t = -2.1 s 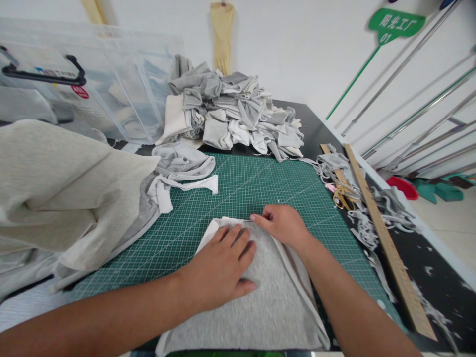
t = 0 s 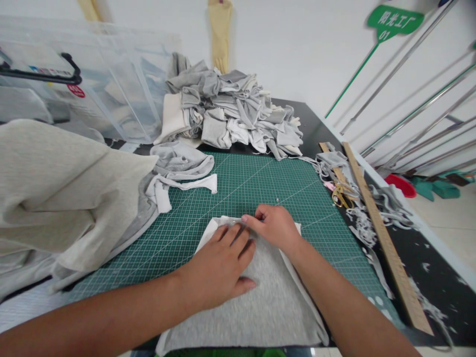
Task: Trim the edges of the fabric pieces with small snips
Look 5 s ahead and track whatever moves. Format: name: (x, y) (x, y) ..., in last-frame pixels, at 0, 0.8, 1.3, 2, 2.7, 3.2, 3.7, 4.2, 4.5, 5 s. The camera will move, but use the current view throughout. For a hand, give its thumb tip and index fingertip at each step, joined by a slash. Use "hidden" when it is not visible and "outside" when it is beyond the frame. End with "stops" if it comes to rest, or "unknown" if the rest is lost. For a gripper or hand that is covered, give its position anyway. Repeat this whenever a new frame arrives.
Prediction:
grey and white fabric piece: (245, 287) (246, 287) (245, 286) (246, 287) (246, 287) (245, 286) (246, 285) (248, 288) (243, 285) (242, 277)
small blue thread snips: (249, 218) (248, 218) (248, 218) (249, 218) (246, 218) (246, 217) (267, 203) (270, 209) (269, 213) (277, 209)
left hand: (256, 285)/(255, 246) (257, 285)/(254, 245) (256, 285)/(255, 245) (257, 285)/(255, 245) (257, 284)/(255, 245) (257, 285)/(257, 245) (240, 240)/(241, 223) (230, 233)/(237, 230) (227, 223)/(234, 220) (229, 228)/(232, 217)
right hand: (245, 216)/(258, 223) (244, 213)/(257, 222) (243, 213)/(256, 221) (245, 212)/(258, 221) (241, 213)/(254, 221) (240, 213)/(253, 220) (261, 200)/(266, 208) (275, 218)/(275, 217) (269, 221)/(273, 221) (268, 214)/(273, 216)

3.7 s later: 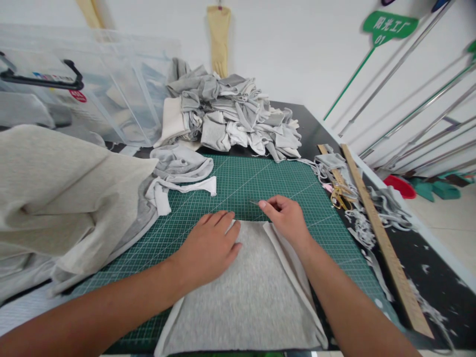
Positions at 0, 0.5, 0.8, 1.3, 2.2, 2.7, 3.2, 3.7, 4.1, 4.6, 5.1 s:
grey and white fabric piece: (244, 288) (247, 291) (242, 288) (241, 280) (270, 245) (262, 247) (238, 206) stops
small blue thread snips: (266, 205) (268, 212) (268, 215) (276, 211) (355, 193) (307, 192) (265, 214) (262, 225) (258, 224) (255, 245) (249, 247)
left hand: (239, 242)/(240, 226) (228, 236)/(236, 232) (225, 225)/(233, 222) (228, 230)/(231, 220) (248, 322)/(236, 328) (247, 274)/(256, 244) (232, 223)/(230, 203) (236, 260)/(249, 238) (228, 252)/(246, 242) (233, 253)/(240, 247) (232, 253)/(239, 252)
right hand: (259, 202)/(265, 210) (274, 220)/(274, 220) (268, 223)/(271, 223) (266, 216)/(271, 218) (324, 184)/(336, 193) (296, 196)/(302, 196) (268, 219)/(259, 217) (266, 230)/(263, 234) (260, 233)/(253, 233) (246, 250)/(260, 257) (245, 242)/(259, 253)

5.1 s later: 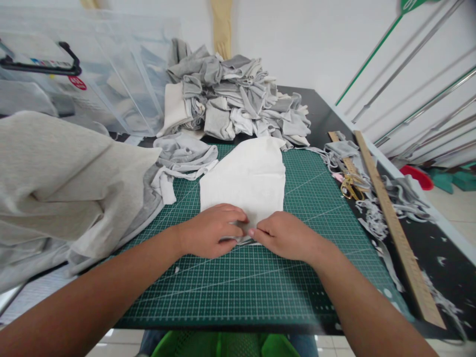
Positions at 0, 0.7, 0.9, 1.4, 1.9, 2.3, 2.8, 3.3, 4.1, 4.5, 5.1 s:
right hand: (251, 231)/(264, 242) (249, 231)/(260, 237) (248, 233)/(260, 237) (247, 235)/(260, 238) (247, 241)/(258, 236) (246, 257)/(256, 237) (247, 249)/(257, 236) stops

